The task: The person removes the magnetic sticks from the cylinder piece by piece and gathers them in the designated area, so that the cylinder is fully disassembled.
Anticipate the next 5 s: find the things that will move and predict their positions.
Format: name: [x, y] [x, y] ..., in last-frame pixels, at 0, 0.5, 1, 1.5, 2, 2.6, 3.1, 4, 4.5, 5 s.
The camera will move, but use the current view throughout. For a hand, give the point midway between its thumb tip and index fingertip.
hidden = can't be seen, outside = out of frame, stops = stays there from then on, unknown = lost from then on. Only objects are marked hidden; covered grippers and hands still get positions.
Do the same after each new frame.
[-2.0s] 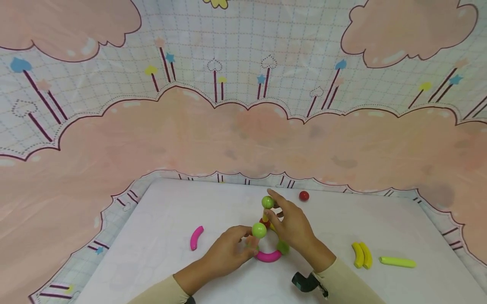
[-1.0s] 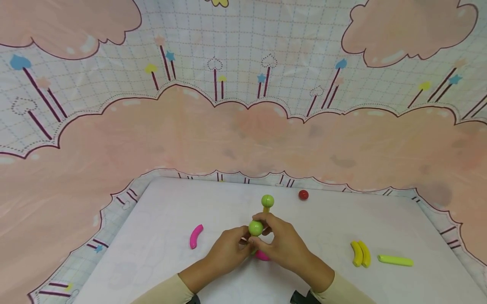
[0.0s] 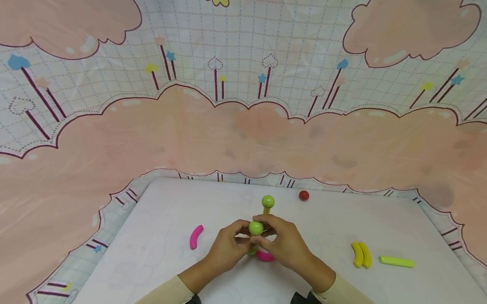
green magnetic ball: [256, 228] [257, 228] [258, 224] [269, 220] [291, 208] [308, 197] [315, 195] stops
right hand: [248, 231] [251, 231] [251, 228] [261, 222] [284, 209] [302, 197] [310, 195] [310, 197] [310, 198] [314, 189]

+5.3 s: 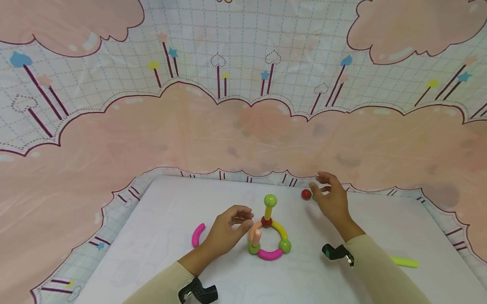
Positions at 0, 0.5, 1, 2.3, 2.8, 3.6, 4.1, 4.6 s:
green magnetic ball: [270, 200] [270, 200] [271, 201] [275, 194] [287, 191] [314, 187] [328, 192] [330, 200]
left hand: [248, 217] [257, 207] [264, 209] stops
right hand: [309, 179] [272, 193] [265, 203] [269, 197] [281, 193] [309, 187] [322, 191] [325, 200]

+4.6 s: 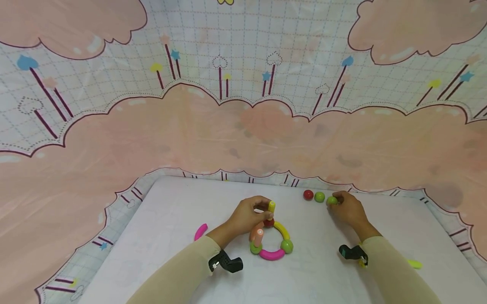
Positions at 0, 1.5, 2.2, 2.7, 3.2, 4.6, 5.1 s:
straight peach magnetic stick: [258, 239] [258, 239] [258, 239] [258, 238] [259, 237] [289, 224] [305, 226]
left hand: [268, 210] [248, 238] [252, 246] stops
right hand: [327, 200] [281, 219] [254, 237] [254, 236] [256, 235] [294, 226] [311, 228]

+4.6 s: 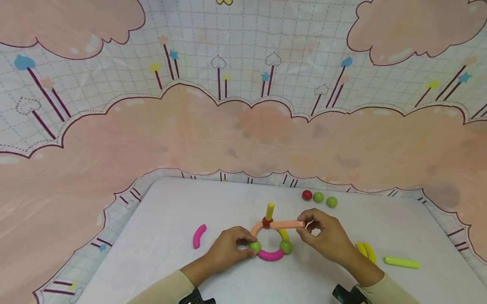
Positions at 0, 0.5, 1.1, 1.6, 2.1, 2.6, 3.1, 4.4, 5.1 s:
straight peach magnetic stick: [288, 225] [304, 226] [329, 225] [354, 228] [374, 234] [389, 243] [395, 248] [399, 254] [399, 254]
right hand: [293, 226] [310, 228] [334, 225] [358, 229] [378, 234] [391, 242] [401, 251] [388, 231] [326, 210]

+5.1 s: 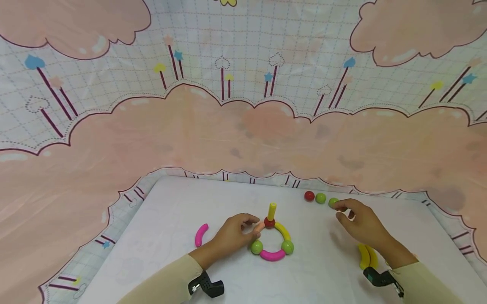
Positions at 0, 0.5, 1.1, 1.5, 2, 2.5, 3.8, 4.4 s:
straight yellow magnetic stick: [272, 211] [272, 211] [272, 211] [272, 211] [282, 188] [287, 202] [321, 212] [347, 219]
left hand: [254, 227] [262, 219] [267, 222] stops
right hand: [328, 211] [289, 207] [266, 208] [265, 209] [281, 186] [290, 200] [326, 212] [350, 220]

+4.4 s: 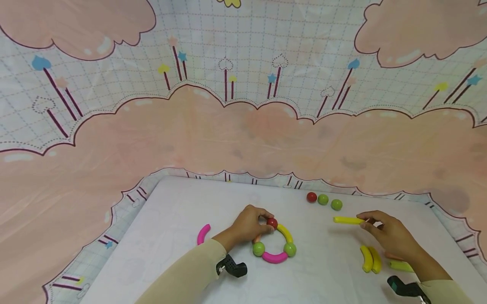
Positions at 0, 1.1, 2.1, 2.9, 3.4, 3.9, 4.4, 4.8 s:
straight yellow magnetic stick: [350, 220] [388, 238] [399, 248] stops
right hand: [353, 221] [391, 239] [404, 250] [385, 230] [326, 221] [289, 224] [268, 223] [266, 224]

